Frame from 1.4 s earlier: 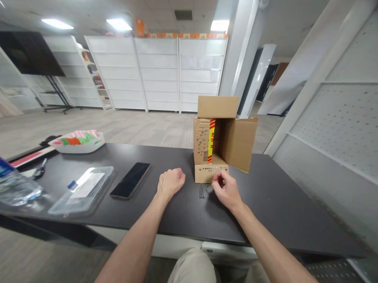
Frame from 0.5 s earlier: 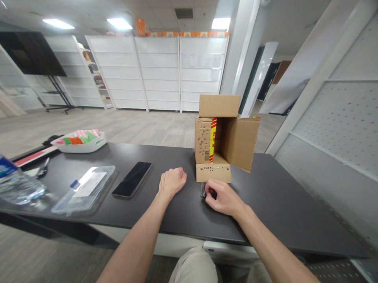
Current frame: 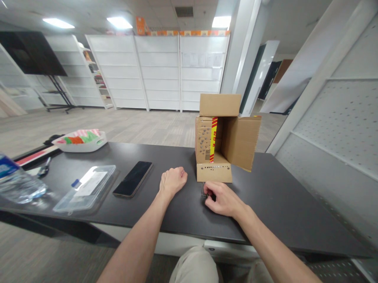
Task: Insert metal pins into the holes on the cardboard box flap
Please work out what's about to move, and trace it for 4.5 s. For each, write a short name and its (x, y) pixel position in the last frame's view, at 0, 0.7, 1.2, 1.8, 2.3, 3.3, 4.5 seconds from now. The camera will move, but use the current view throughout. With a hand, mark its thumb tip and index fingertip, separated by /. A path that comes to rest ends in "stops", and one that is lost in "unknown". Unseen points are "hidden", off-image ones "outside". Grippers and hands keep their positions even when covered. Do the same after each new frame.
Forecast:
right hand: (211, 199)/(208, 197) (204, 198)/(205, 195) (206, 197)/(202, 194) (203, 195)/(201, 193) (204, 195)/(202, 192) (214, 175)/(213, 165) (213, 175)/(214, 166)

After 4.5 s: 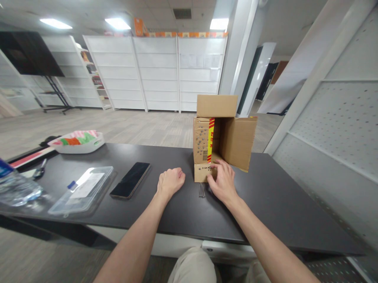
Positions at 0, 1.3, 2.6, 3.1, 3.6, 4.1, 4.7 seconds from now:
thin metal pin: hidden (212, 167) (212, 166) (212, 165) (207, 191) (206, 191) (204, 191)
right hand: (211, 175)/(211, 167) (214, 171)/(211, 167) (214, 170)/(213, 168) (214, 167)/(215, 166) (214, 193)/(213, 194) (212, 199)/(208, 201) (211, 197)/(205, 198)

